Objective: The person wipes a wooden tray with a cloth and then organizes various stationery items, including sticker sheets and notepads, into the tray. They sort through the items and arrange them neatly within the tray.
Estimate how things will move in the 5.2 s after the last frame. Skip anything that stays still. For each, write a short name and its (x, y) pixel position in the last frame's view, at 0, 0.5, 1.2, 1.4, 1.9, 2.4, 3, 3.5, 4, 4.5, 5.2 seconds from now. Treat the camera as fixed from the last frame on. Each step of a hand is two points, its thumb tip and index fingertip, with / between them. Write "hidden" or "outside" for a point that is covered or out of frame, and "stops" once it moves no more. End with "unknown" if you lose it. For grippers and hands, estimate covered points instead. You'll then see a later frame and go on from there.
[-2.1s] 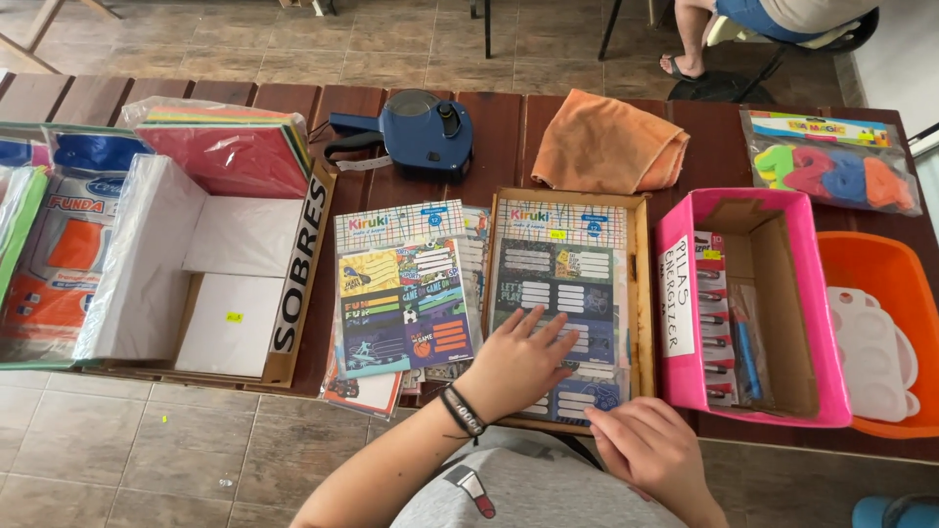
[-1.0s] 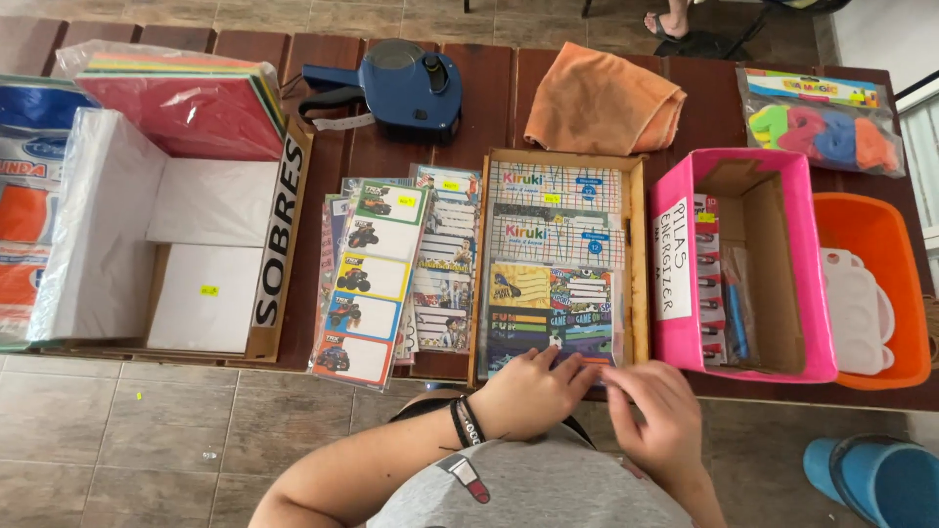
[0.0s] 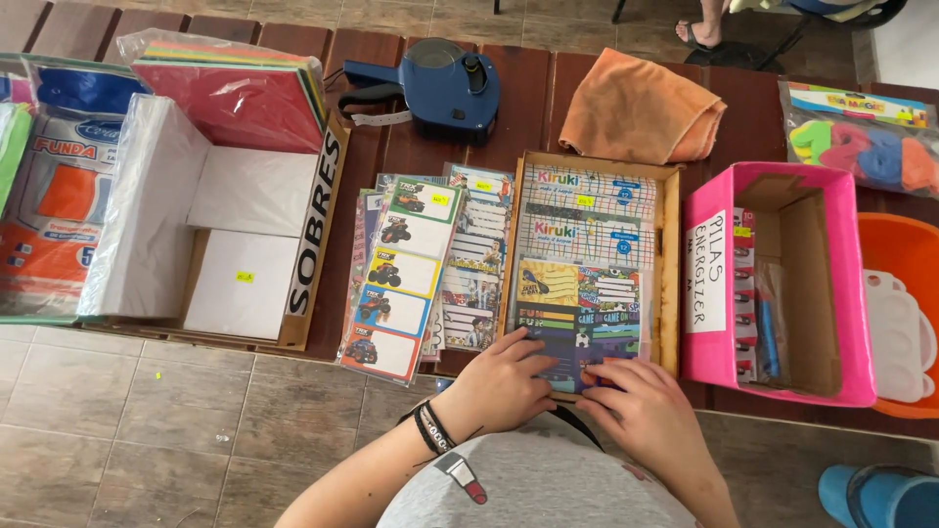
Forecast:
tractor label sheet: (401, 279) (401, 279) (401, 279) (401, 279) (401, 279) (407, 256) (432, 287) (578, 238) (633, 308) (637, 309) (643, 225)
red and blue superhero label sheet: hidden hidden hidden hidden hidden hidden (415, 289) (415, 289) (415, 289) (415, 289) (431, 274)
left hand: (556, 406)/(543, 392) (549, 386)/(536, 378) (511, 352)/(514, 342) (525, 354)/(526, 342) (451, 342)/(456, 328) (445, 293)/(386, 242) (432, 276)/(422, 278) (565, 245)/(560, 214) (622, 294)/(632, 272) (607, 395)/(625, 373) (453, 312)/(396, 268)
right hand: (581, 406)/(584, 394) (572, 381)/(574, 343) (573, 367)/(579, 325) (558, 271)/(570, 232) (544, 246)/(552, 206) (580, 336)/(587, 291) (628, 383)/(632, 351) (756, 465)/(752, 415) outside (796, 475)/(800, 443) (765, 439)/(770, 402)

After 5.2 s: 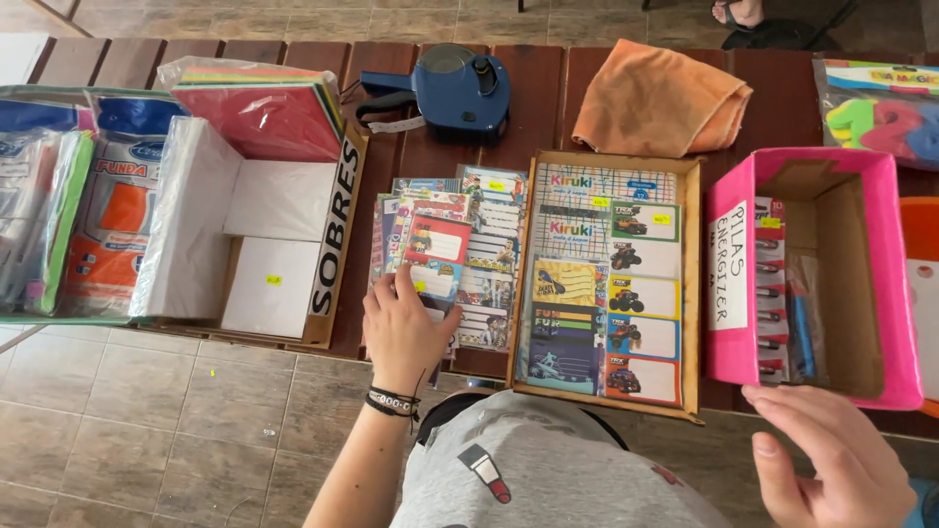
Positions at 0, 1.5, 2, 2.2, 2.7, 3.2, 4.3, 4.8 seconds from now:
red and blue superhero label sheet: (433, 271) (641, 315) (646, 314) (648, 315) (652, 315) (647, 302) stops
colorful white patterned label sheet: (436, 204) (436, 204) (436, 204) (436, 204) (436, 204) (444, 263) (557, 304) (555, 305)
navy Talleres label sheet: (389, 235) (389, 235) (389, 235) (389, 235) (389, 235) (389, 235) (389, 235) (408, 271)
left hand: (457, 308)/(401, 267) (618, 283)/(617, 260) (608, 302)/(602, 268) (610, 314)/(618, 281) (612, 335)/(627, 304) (479, 284)/(416, 228) (454, 315)/(477, 300) (442, 305)/(384, 265)
right hand: (761, 433)/(767, 395) (777, 489)/(830, 495) (737, 449)/(729, 439) (671, 420)/(675, 395) (675, 421)/(680, 401) (669, 422)/(662, 416) (561, 339)/(598, 295) (553, 353)/(570, 319)

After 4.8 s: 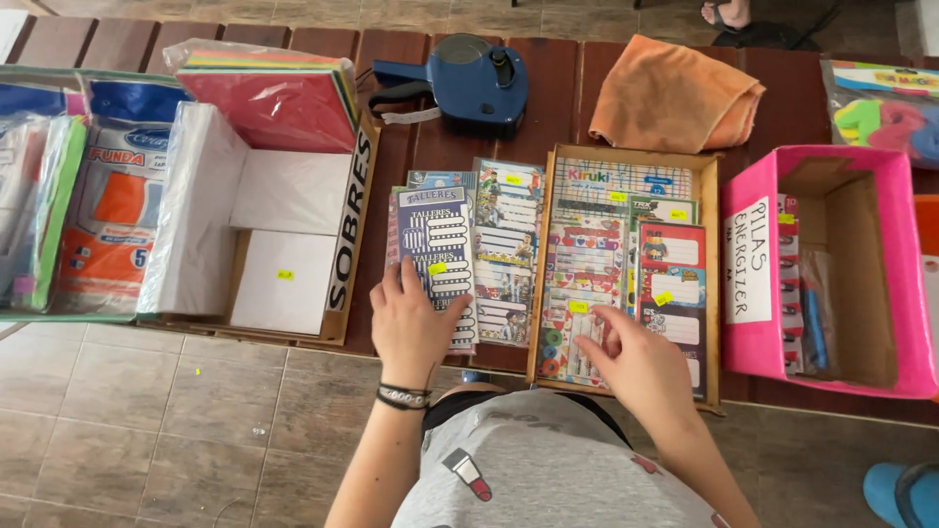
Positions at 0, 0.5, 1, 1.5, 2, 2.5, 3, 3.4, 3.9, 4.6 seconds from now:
navy Talleres label sheet: (437, 264) (433, 266) (429, 261) (429, 249) (472, 250) (419, 262) (572, 296) (582, 299) (580, 297) (584, 230)
light blue football crest label sheet: (440, 179) (440, 179) (440, 179) (493, 249) (623, 270) (582, 298) hidden hidden hidden hidden
pink Kuromi label sheet: (401, 262) (401, 262) (401, 262) (401, 262) (401, 262) (401, 262) (401, 262) (424, 265) (419, 266) (552, 304)
left hand: (464, 299)/(405, 259) (444, 283)/(402, 259) (469, 274)/(381, 219) (430, 264)/(411, 230) (450, 254)/(452, 234) (388, 271)/(391, 253) (536, 282)/(541, 262) (439, 278)/(394, 248) (447, 286)/(384, 243) (495, 318)/(491, 293)
right hand: (579, 345)/(594, 312) (583, 361)/(582, 336) (597, 363)/(590, 346) (595, 343)/(584, 321) (635, 304)/(653, 252) (582, 313)/(611, 278) (583, 329)/(606, 286) (593, 308)/(631, 280) (590, 311)/(610, 294) (574, 344)/(599, 296)

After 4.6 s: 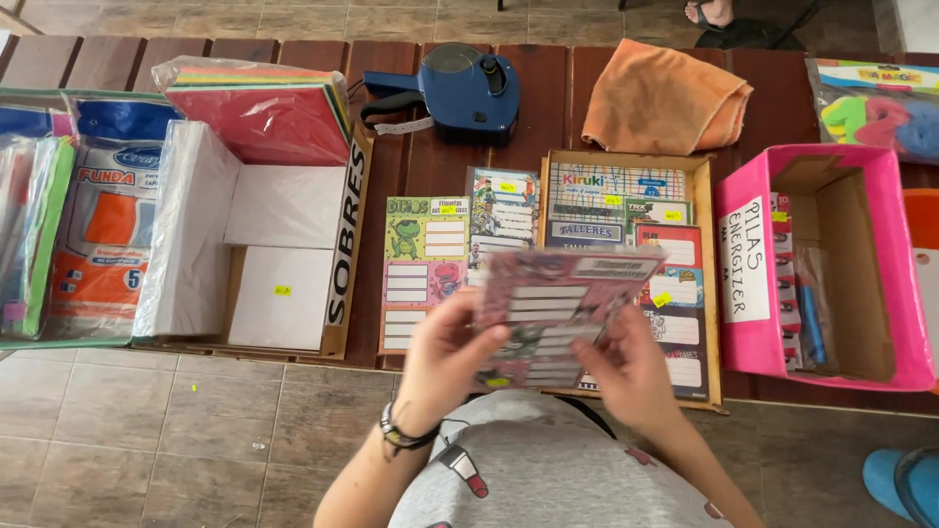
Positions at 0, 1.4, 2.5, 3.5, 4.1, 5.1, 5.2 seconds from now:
pink Kuromi label sheet: (560, 318) (586, 306) hidden hidden hidden hidden hidden
dinosaur label sheet: (425, 268) (429, 276) (619, 318) (589, 307) stops
comic character label sheet: (503, 227) (503, 227) (503, 227) (500, 252) (490, 248) (688, 304) (673, 299)
left hand: (501, 329)/(496, 305) (435, 292)/(379, 255) (540, 330)/(528, 272) (491, 266)/(467, 242) (467, 251)/(468, 240) (647, 276)/(628, 266) (622, 256)/(620, 266)
right hand: (580, 351)/(602, 302) (600, 318)/(625, 287) (627, 325)/(665, 270) (596, 313)/(639, 274) (601, 317)/(639, 275) (731, 411)/(732, 392) (702, 403)/(706, 382)

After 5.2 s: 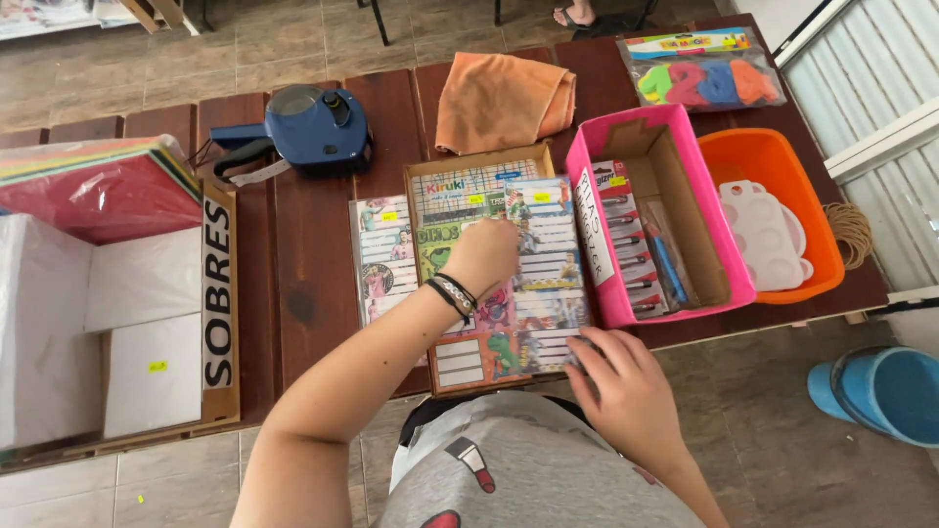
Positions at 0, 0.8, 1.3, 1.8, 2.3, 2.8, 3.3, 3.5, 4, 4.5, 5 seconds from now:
pink soccer player label sheet: (384, 267) (384, 267) (384, 267) (393, 283) (393, 281) (394, 286) (396, 287) (394, 285) (374, 287) (383, 295) (383, 294)
left hand: (497, 248)/(499, 258) (510, 299)/(519, 253) (521, 287)/(526, 252) (380, 244)/(350, 231) (410, 259)/(363, 233) (377, 243)/(357, 198) (367, 217)/(358, 215) (362, 215)/(354, 198) (315, 201)/(319, 204) (342, 252)/(334, 216) (338, 253)/(330, 234)
right hand: (570, 365)/(569, 344) (540, 370)/(542, 346) (522, 371)/(519, 348) (574, 376)/(571, 357) (579, 367)/(572, 354) (571, 358)/(565, 346) (567, 365)/(559, 353) (563, 366)/(555, 355) (553, 373)/(544, 360) stops

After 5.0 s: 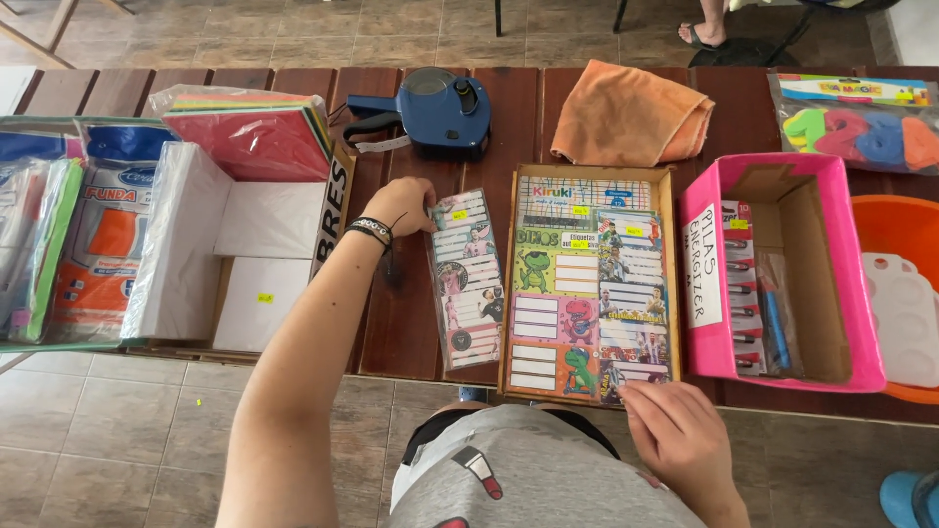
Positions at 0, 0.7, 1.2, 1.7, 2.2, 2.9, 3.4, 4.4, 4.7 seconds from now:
wooden tray: (591, 285) (591, 285) (591, 285) (591, 285) (591, 285) (594, 286) (539, 290) (445, 271) (448, 278)
pink soccer player label sheet: (467, 279) (456, 269) (407, 217) (610, 295) (616, 315) (562, 292) stops
left hand: (435, 230)/(432, 210) (423, 194)/(426, 174) (437, 249)/(453, 232) (606, 188)/(614, 185) (623, 216)/(620, 218) (520, 329)/(503, 278) (456, 333)/(445, 288) (313, 371)/(309, 366) (305, 369)/(309, 367)
right hand: (630, 403)/(622, 391) (634, 404)/(625, 392) (643, 399)/(635, 385) (696, 436)/(686, 427) (722, 437)/(711, 427) (676, 393)/(686, 355) (623, 396)/(632, 348) (492, 389)/(520, 315) (496, 393)/(524, 319)

